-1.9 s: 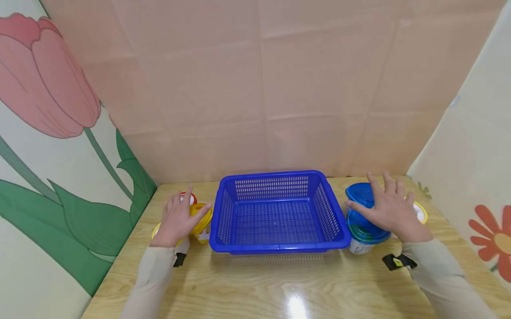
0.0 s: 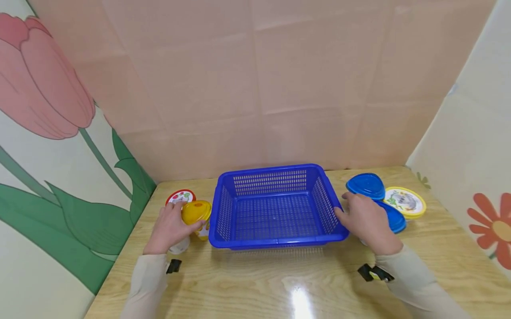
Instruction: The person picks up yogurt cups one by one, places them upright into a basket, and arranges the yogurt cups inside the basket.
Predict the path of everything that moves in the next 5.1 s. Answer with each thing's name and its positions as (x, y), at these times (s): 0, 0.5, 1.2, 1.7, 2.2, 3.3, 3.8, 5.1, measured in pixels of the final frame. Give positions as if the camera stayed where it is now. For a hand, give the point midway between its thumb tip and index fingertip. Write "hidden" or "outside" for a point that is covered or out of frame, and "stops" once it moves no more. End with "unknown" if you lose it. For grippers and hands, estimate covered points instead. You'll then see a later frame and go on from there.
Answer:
yogurt cup with yellow triangular lid: (199, 217) (198, 217) (199, 217) (199, 218) (193, 210) (195, 191) (202, 186) (225, 180)
left hand: (204, 212) (204, 211) (203, 210) (204, 212) (194, 206) (196, 188) (206, 182) (229, 174)

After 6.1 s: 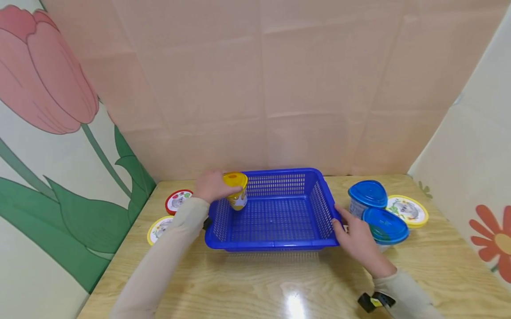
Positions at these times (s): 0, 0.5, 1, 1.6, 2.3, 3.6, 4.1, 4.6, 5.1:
round yogurt cup with yellow-rimmed lid: (161, 230) (161, 230) (161, 230) (161, 230) (161, 230) (170, 234) stops
left hand: (242, 187) (246, 190) (246, 189) (239, 183) (208, 196) (177, 230) stops

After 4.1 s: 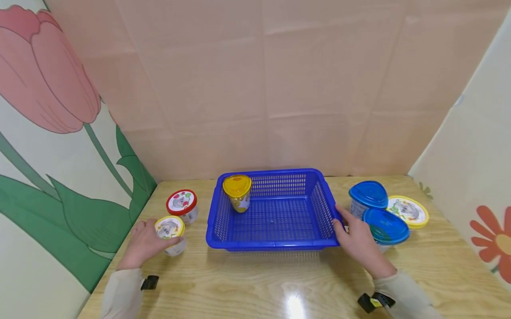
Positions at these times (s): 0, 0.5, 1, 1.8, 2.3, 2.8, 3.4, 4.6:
round yogurt cup with yellow-rimmed lid: (172, 234) (172, 234) (174, 232) (176, 229) (178, 226) (182, 221) (187, 213) (198, 203)
left hand: (178, 232) (178, 232) (179, 231) (181, 227) (182, 224) (186, 221) (191, 210) (200, 198)

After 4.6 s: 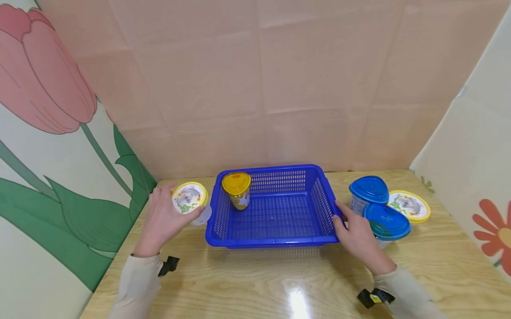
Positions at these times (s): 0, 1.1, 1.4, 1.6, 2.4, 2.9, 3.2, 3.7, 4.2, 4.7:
round yogurt cup with yellow-rimmed lid: (192, 202) (207, 199) (210, 198) (213, 198) (220, 196) (224, 195) (226, 194) (229, 202) (233, 209) (234, 209)
left hand: (198, 196) (214, 193) (217, 192) (219, 191) (227, 190) (232, 188) (235, 188) (237, 194) (240, 205) (242, 209)

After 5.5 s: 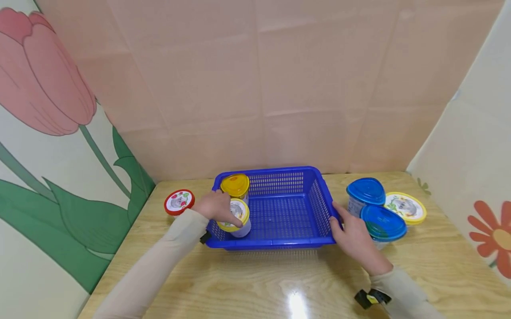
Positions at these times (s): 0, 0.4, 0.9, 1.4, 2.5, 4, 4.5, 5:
left hand: (245, 217) (246, 218) (246, 216) (246, 216) (179, 191) (188, 202) unknown

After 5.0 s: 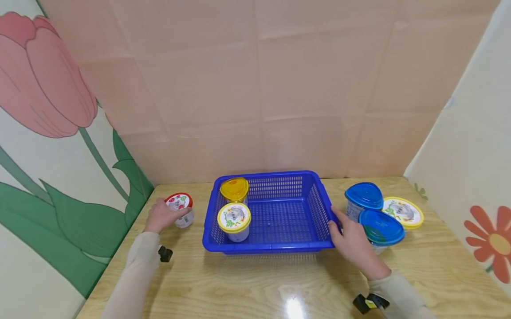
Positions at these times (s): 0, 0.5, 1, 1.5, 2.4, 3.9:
round yogurt cup with red-rimmed lid: (180, 209) (180, 207) (181, 205) (183, 200) (186, 196) (199, 187)
left hand: (186, 205) (185, 204) (186, 201) (190, 197) (194, 194) (206, 185)

